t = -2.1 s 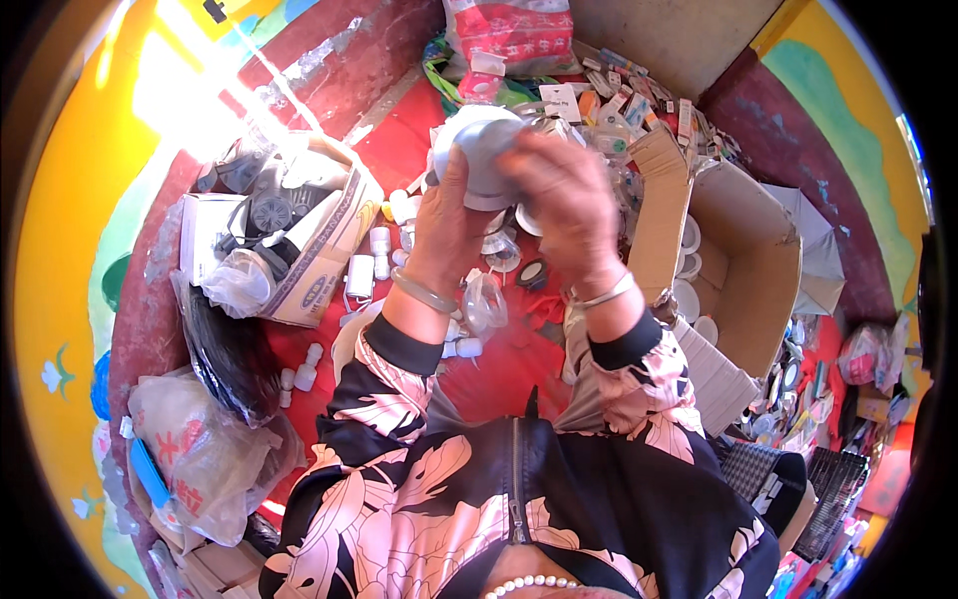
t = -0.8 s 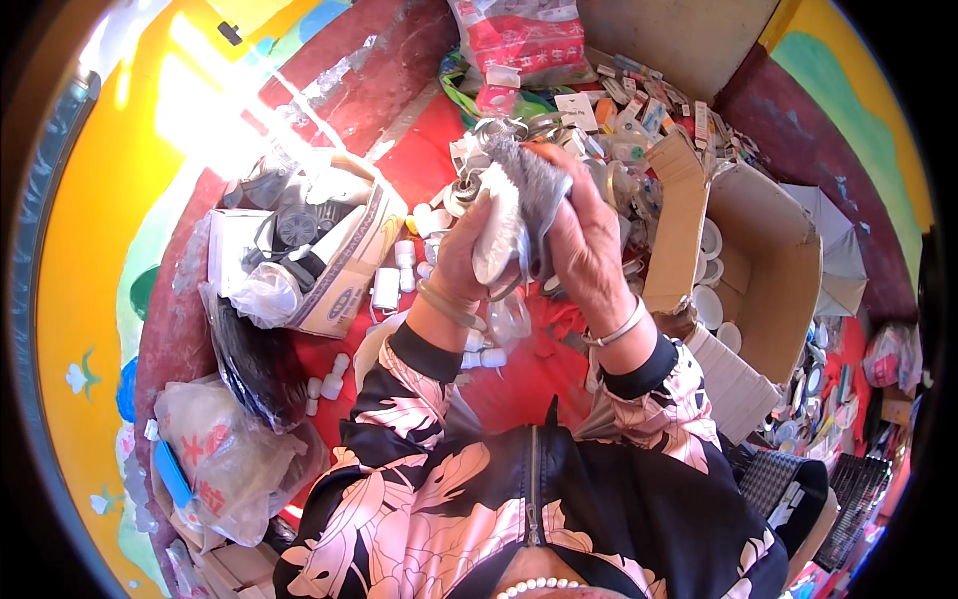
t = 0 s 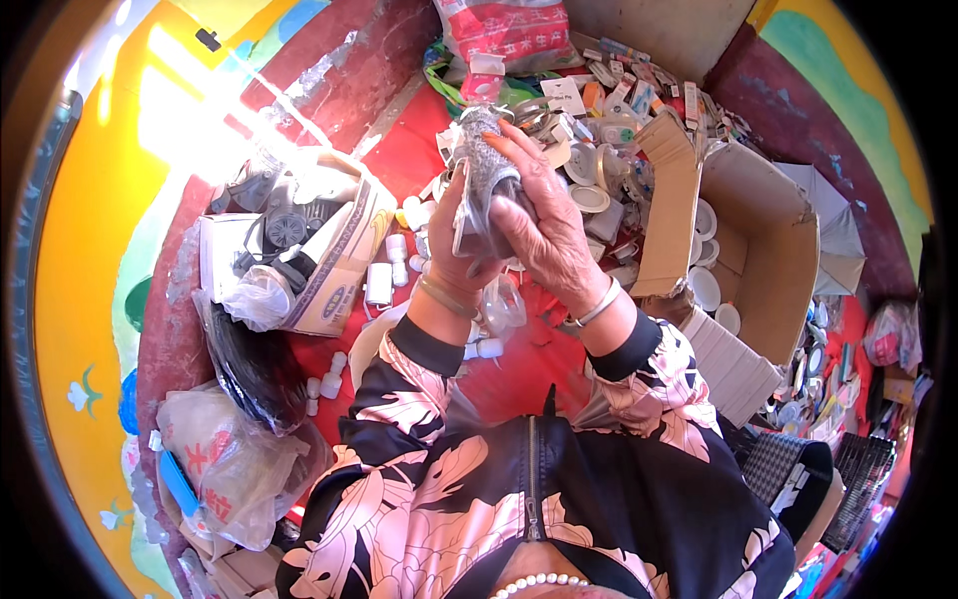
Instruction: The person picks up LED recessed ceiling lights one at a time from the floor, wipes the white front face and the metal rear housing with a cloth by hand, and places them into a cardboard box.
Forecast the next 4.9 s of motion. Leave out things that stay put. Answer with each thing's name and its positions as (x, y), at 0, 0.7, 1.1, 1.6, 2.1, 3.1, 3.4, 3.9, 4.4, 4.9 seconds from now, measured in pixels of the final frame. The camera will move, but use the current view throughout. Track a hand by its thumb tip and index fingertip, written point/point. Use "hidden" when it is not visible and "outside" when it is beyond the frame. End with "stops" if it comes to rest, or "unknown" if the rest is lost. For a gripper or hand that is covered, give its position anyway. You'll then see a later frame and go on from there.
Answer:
round LED recessed ceiling light: (476, 195) (461, 158) (535, 151) (526, 176) (512, 183) (524, 184) (486, 168) (532, 194) (468, 157) (522, 173)
gray wiping cloth: (491, 172) (510, 177) (558, 201) (529, 278) (540, 192) (566, 178) (581, 164) (576, 148) (639, 147) (565, 182)
left hand: (457, 171)/(498, 151) (428, 168)/(472, 146) (533, 218)/(477, 133) (547, 232)/(488, 129) (538, 220)/(492, 138) (547, 211)/(490, 150) (510, 184)/(467, 142) (483, 165)/(508, 161) (445, 161)/(460, 138) (526, 194)/(527, 168)
right hand: (497, 199)/(499, 136) (525, 160)/(520, 129) (571, 148)/(564, 137) (542, 180)/(522, 176) (529, 176)/(524, 134) (560, 153)/(562, 136) (624, 133)/(592, 116) (568, 148)/(561, 139) (696, 126)/(663, 105) (581, 159)/(572, 137)

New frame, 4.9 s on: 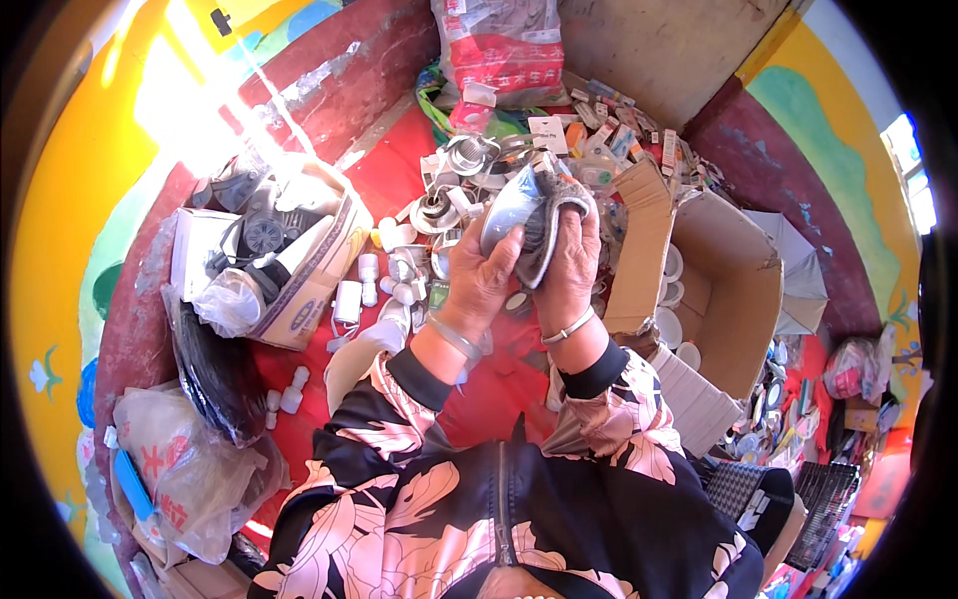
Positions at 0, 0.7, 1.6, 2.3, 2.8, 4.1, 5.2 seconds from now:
round LED recessed ceiling light: (516, 210) (520, 213) (492, 212) (455, 187) (503, 202) (490, 216) (504, 236)
gray wiping cloth: (554, 222) (569, 227) (618, 199) (597, 217) (556, 230) (574, 225) (555, 270)
left hand: (518, 230)/(520, 205) (513, 230)/(513, 196) (446, 201)/(478, 179) (413, 184)/(438, 160) (462, 208)/(494, 179) (444, 202)/(477, 184) (459, 213)/(484, 196)
right hand: (572, 202)/(565, 180) (545, 211)/(547, 168) (664, 177)/(634, 158) (646, 190)/(616, 177) (570, 202)/(562, 175) (600, 199)/(567, 169) (551, 241)/(531, 208)

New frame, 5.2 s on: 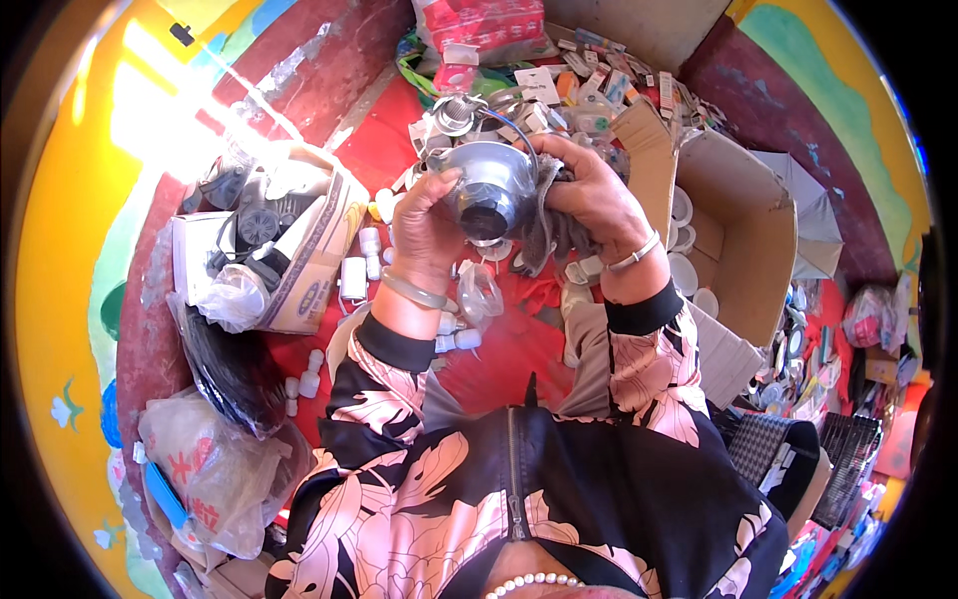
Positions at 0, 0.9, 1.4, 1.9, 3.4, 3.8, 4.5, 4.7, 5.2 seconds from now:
round LED recessed ceiling light: (488, 189) (454, 175) (454, 174) (443, 168) (466, 183) (438, 156) (420, 152) (421, 149) (429, 154)
gray wiping cloth: (548, 219) (521, 191) (517, 200) (499, 174) (540, 206) (517, 151) (461, 228) (517, 177) (458, 208)
left hand: (436, 171)/(462, 151) (403, 169)/(441, 139) (411, 166)/(436, 142) (396, 158)/(418, 140) (425, 165)/(450, 152) (389, 150)/(419, 132) (374, 155)/(403, 136) (372, 150)/(394, 126) (384, 162)/(415, 137)
right hand: (539, 188)/(514, 157) (521, 173)/(516, 143) (524, 173)/(515, 145) (475, 191)/(495, 133) (540, 173)/(521, 162) (553, 135)/(554, 101) (471, 213)/(444, 200) (536, 150)/(527, 120) (464, 199)/(435, 175)

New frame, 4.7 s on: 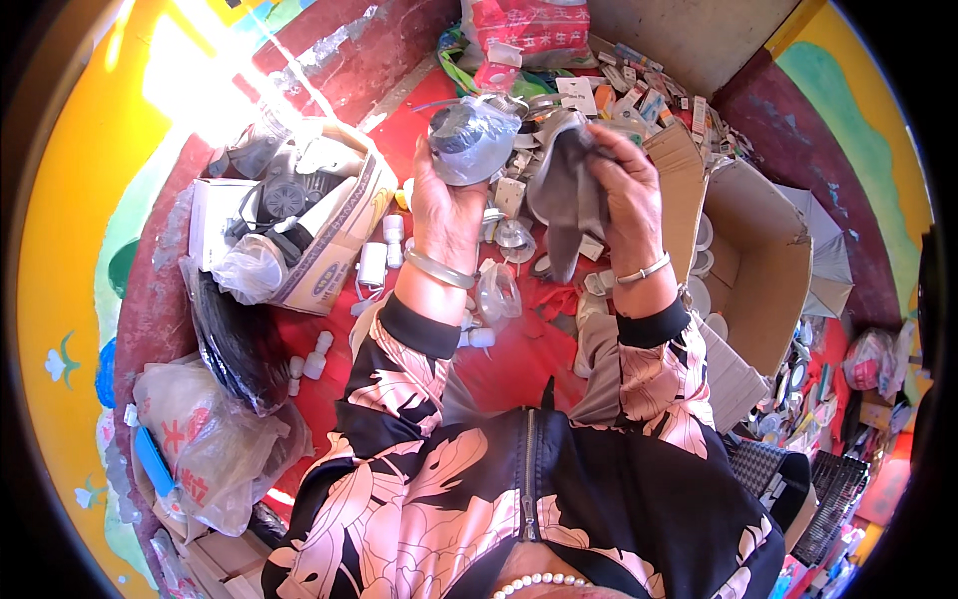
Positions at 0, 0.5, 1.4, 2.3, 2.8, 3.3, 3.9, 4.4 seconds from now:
round LED recessed ceiling light: (473, 141) (480, 148) (490, 146) (529, 160) (558, 155) (562, 174) (504, 154) (531, 174)
gray wiping cloth: (567, 183) (507, 204) (539, 176) (558, 171) (585, 193) (551, 251) (618, 161) (552, 163)
left hand: (424, 135)/(449, 114) (434, 148)/(468, 128) (442, 137)/(478, 116) (524, 162)/(535, 143) (579, 212)/(582, 150) (559, 175)/(560, 156) (429, 143)/(493, 117) (481, 142)/(533, 131)
right hand: (590, 159)/(585, 128) (513, 196)/(490, 168) (555, 178)/(541, 136) (569, 156)/(576, 126) (607, 151)/(588, 126) (592, 168)/(574, 153) (640, 139)/(641, 103) (543, 179)/(556, 142)

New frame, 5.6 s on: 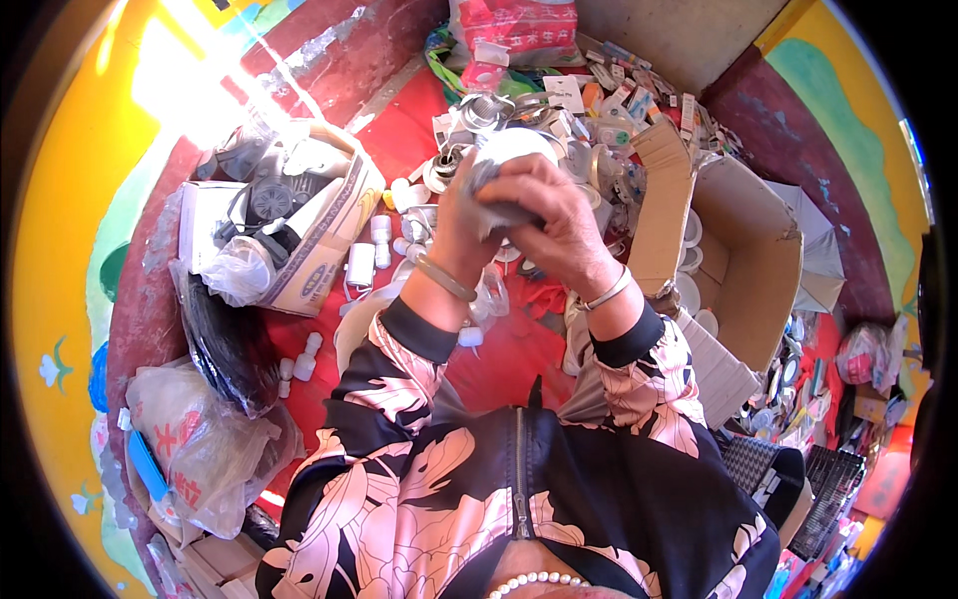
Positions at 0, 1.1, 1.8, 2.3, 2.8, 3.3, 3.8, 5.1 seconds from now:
round LED recessed ceiling light: (512, 168) (494, 180) (512, 229) (515, 228) (503, 204) (505, 198) (508, 220) (516, 220)
gray wiping cloth: (501, 202) (591, 189) (548, 193) (549, 173) (618, 187) (599, 147) (548, 157) (625, 157)
left hand: (491, 168)/(506, 149) (506, 181)/(486, 139) (516, 199)/(527, 182) (526, 215)/(533, 185) (515, 204)/(511, 168) (491, 168)/(510, 155) (495, 170)/(522, 170) (509, 191)/(527, 175)
right hand: (518, 219)/(496, 190) (608, 167)/(582, 138) (543, 195)/(543, 143) (556, 158)/(557, 139) (668, 139)/(653, 124) (615, 142)/(640, 100) (548, 181)/(559, 117) (654, 124)/(651, 115)

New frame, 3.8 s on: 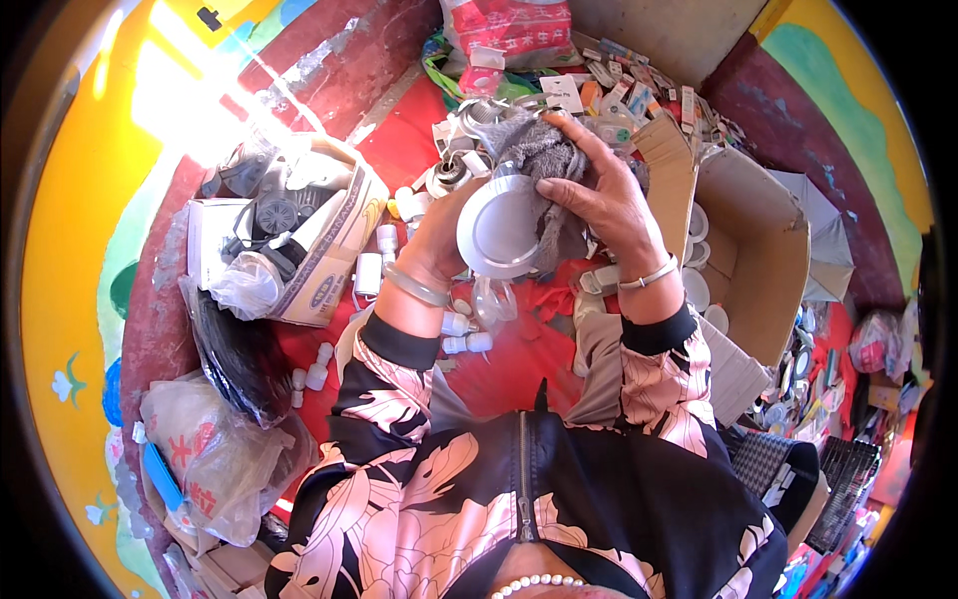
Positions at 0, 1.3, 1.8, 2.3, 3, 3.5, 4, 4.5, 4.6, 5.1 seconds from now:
round LED recessed ceiling light: (504, 226) (512, 227) (500, 203) (476, 204) (468, 194) (481, 195) (484, 198) (497, 190) stops
gray wiping cloth: (539, 162) (620, 156) (583, 160) (500, 220) (513, 257) (521, 238) (528, 238) (509, 240) (508, 244) (554, 256)
left hand: (489, 177)/(517, 175) (503, 197)/(521, 181) (474, 168)/(500, 159) (501, 195)/(482, 164) (412, 160)/(454, 144) (439, 173)/(471, 150) (444, 168)/(482, 158) (463, 177)/(485, 163) (446, 171)/(477, 156) (444, 177)/(465, 153)
right hand: (540, 186)/(548, 120) (646, 120)/(643, 111) (600, 182)/(610, 115) (508, 229)/(493, 194) (516, 235)/(493, 190) (525, 222)/(509, 179) (527, 220)/(516, 188) (510, 224)/(504, 196) (507, 229)/(499, 195) (538, 209)/(527, 193)

